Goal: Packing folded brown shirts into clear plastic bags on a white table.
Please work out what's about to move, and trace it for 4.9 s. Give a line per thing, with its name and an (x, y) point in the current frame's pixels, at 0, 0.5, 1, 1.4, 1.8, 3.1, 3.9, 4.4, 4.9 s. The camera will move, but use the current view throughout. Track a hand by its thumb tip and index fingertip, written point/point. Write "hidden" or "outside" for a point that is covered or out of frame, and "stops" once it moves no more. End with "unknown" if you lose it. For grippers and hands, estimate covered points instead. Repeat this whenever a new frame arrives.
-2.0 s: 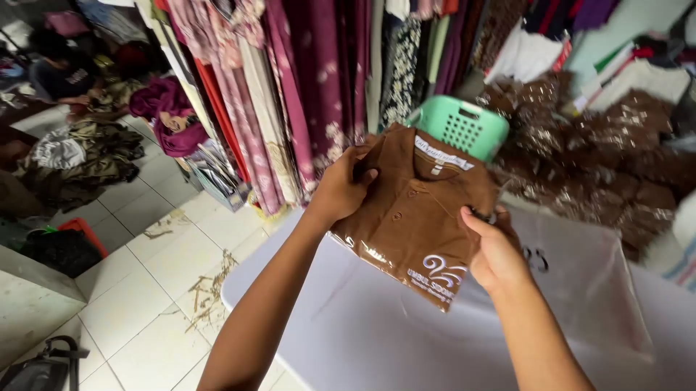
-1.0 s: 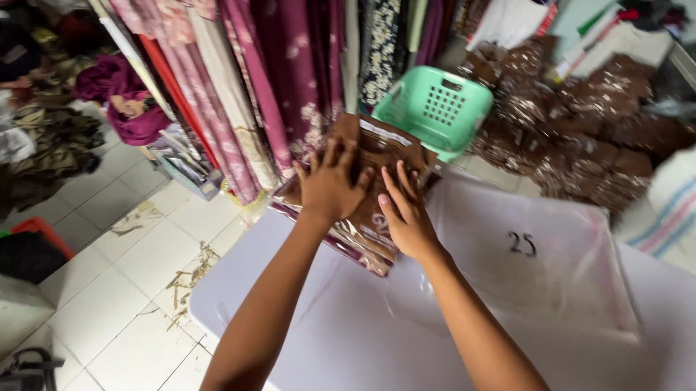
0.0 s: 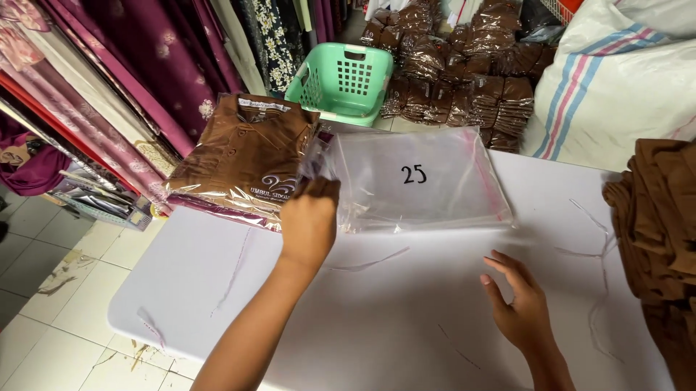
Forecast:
clear plastic bag: (408, 179) (423, 170) (411, 223) (422, 241) (431, 240) (459, 243) (444, 253) (449, 222) (447, 226)
left hand: (319, 202)/(331, 189) (513, 274)/(506, 281) (466, 311)/(456, 320) (455, 297)/(464, 288) (461, 291)/(466, 277) (422, 257)/(410, 241) (398, 258)/(385, 268) (394, 234)/(384, 239) (430, 261)/(441, 258)
right hand: (487, 278)/(484, 260) (557, 253)/(492, 234) (496, 267)/(477, 256) (469, 283)/(476, 264) (463, 284)/(466, 258) (470, 277)/(479, 292) (473, 284)/(458, 285) (497, 268)/(499, 278) (469, 287)/(462, 292)

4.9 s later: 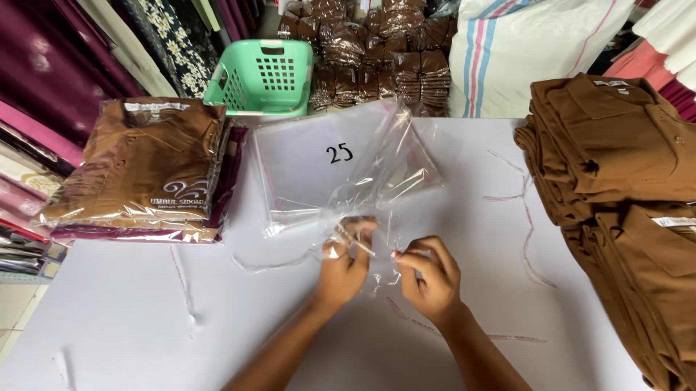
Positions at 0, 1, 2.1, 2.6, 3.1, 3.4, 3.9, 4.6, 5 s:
clear plastic bag: (378, 195) (360, 173) (344, 179) (344, 194) (339, 191) (338, 192) (350, 190) (349, 216) (354, 240)
left hand: (366, 232)/(375, 227) (353, 156)/(339, 153) (339, 120)/(326, 109) (334, 125)/(307, 137) (386, 141)/(308, 102) (353, 125)/(294, 98) (370, 172)/(355, 139) (371, 225)/(349, 193) (390, 295)/(378, 251)
right hand: (406, 248)/(398, 255) (398, 246)/(399, 265) (384, 271)/(371, 268) (400, 253)/(404, 242) (388, 272)/(384, 266) (399, 271)/(392, 261) (407, 244)/(415, 234) (411, 258)/(420, 220) (422, 242)/(435, 211)

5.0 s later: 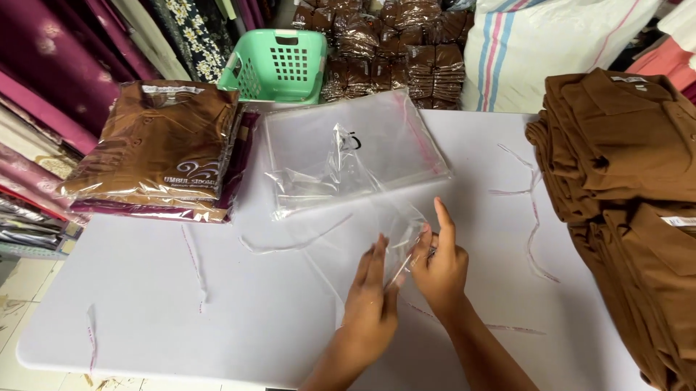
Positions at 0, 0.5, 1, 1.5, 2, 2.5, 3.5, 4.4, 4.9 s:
clear plastic bag: (359, 228) (370, 214) stops
folded brown polo shirt: (660, 282) (660, 282) (660, 282) (695, 293) outside outside outside (418, 247) (349, 266)
left hand: (391, 281)/(381, 237) (382, 290)/(373, 246) (602, 340)/(591, 343) outside/(616, 274) outside/(634, 273) outside/(611, 280) outside/(643, 213) (400, 233)/(366, 176) (283, 231)/(295, 217)
right hand: (426, 231)/(440, 201) (418, 256)/(431, 211) outside outside outside outside outside (453, 249)/(474, 214) (413, 245)/(403, 247)

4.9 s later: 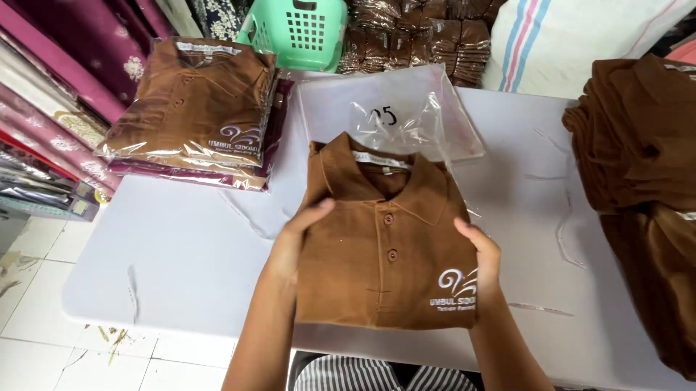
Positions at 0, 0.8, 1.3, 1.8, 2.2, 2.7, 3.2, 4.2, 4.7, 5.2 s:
clear plastic bag: (402, 136) (402, 136) (402, 136) (402, 136) (423, 167) (426, 142) (383, 169) (417, 116) (411, 115) (434, 122)
folded brown polo shirt: (389, 239) (402, 223) (421, 212) (462, 202) (575, 183) (591, 196) (543, 203) (488, 253) (462, 229) (459, 244)
left hand: (335, 201)/(337, 188) (384, 184)/(361, 151) (356, 195)/(388, 155) (401, 170)/(416, 158) (424, 240)/(438, 216) (375, 170)/(378, 171) (393, 220)/(336, 201) (403, 144)/(392, 144) (408, 148)/(409, 137) (422, 175)/(436, 163)
right hand: (457, 222)/(445, 224) (404, 210)/(440, 170) (387, 209)/(435, 152) (440, 178)/(479, 152) (577, 181)/(615, 135) (594, 192)/(628, 148) (544, 193)/(566, 151) (478, 255)/(466, 201) (453, 229)/(448, 179) (451, 233)/(450, 190)

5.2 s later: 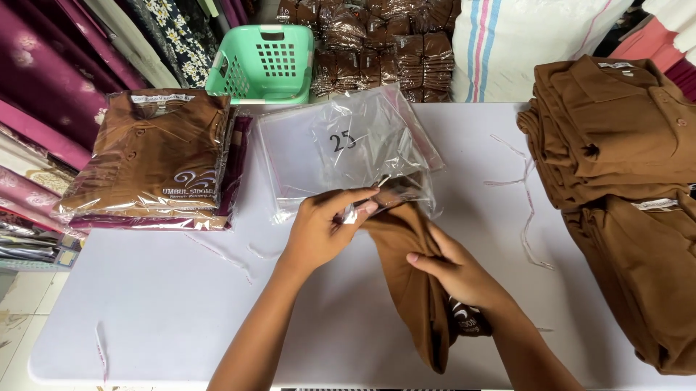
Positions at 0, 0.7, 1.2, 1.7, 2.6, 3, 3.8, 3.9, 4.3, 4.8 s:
clear plastic bag: (375, 152) (390, 152) (379, 150) (394, 176) (386, 209) (396, 221) (374, 219) (373, 219) (398, 207) (401, 212)
folded brown polo shirt: (419, 266) (409, 261) (399, 274) (404, 253) (392, 224) (388, 219) (368, 219) (369, 219) (395, 201) (406, 207)
left hand: (369, 205)/(380, 193) (373, 222)/(370, 195) (355, 211)/(345, 183) (362, 255)/(385, 245) (376, 293)/(386, 237) (389, 315)/(378, 235) (345, 212)/(350, 199) (345, 211)/(354, 193) (397, 328)/(358, 249) (336, 292)/(349, 289)
right hand: (410, 257)/(406, 213) (405, 246)/(404, 224) (394, 264)/(407, 208) (404, 246)/(427, 209) (388, 218)/(411, 196) (378, 206)/(402, 169) (375, 258)/(385, 198) (374, 244)/(386, 189) (395, 246)/(412, 177) (411, 221)/(420, 173)

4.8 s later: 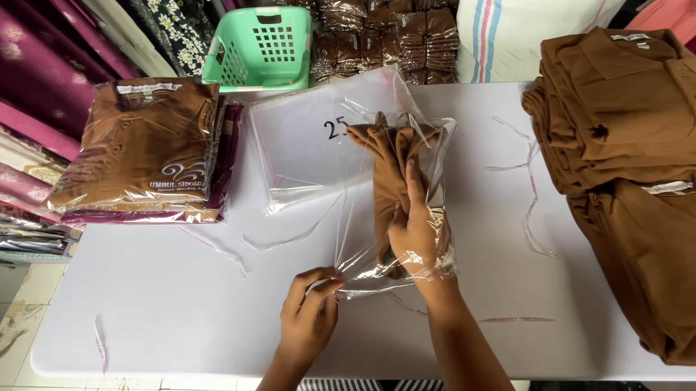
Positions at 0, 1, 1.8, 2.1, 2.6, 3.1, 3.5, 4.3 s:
folded brown polo shirt: (400, 195) (397, 202) (393, 210) (401, 210) (396, 208) (396, 209) stops
left hand: (328, 283)/(340, 280) (345, 280)/(352, 274) (345, 290)/(354, 286) (354, 290)/(359, 291) (358, 287)/(357, 287) (356, 288)/(351, 295) (362, 297)/(356, 305) (363, 300)/(359, 308)
right hand: (406, 209)/(414, 159) (400, 205)/(401, 163) (414, 218)/(389, 187) (393, 226)/(412, 185) (350, 215)/(344, 182) (344, 195)/(345, 169) (369, 170)/(405, 140) (346, 184)/(351, 155)

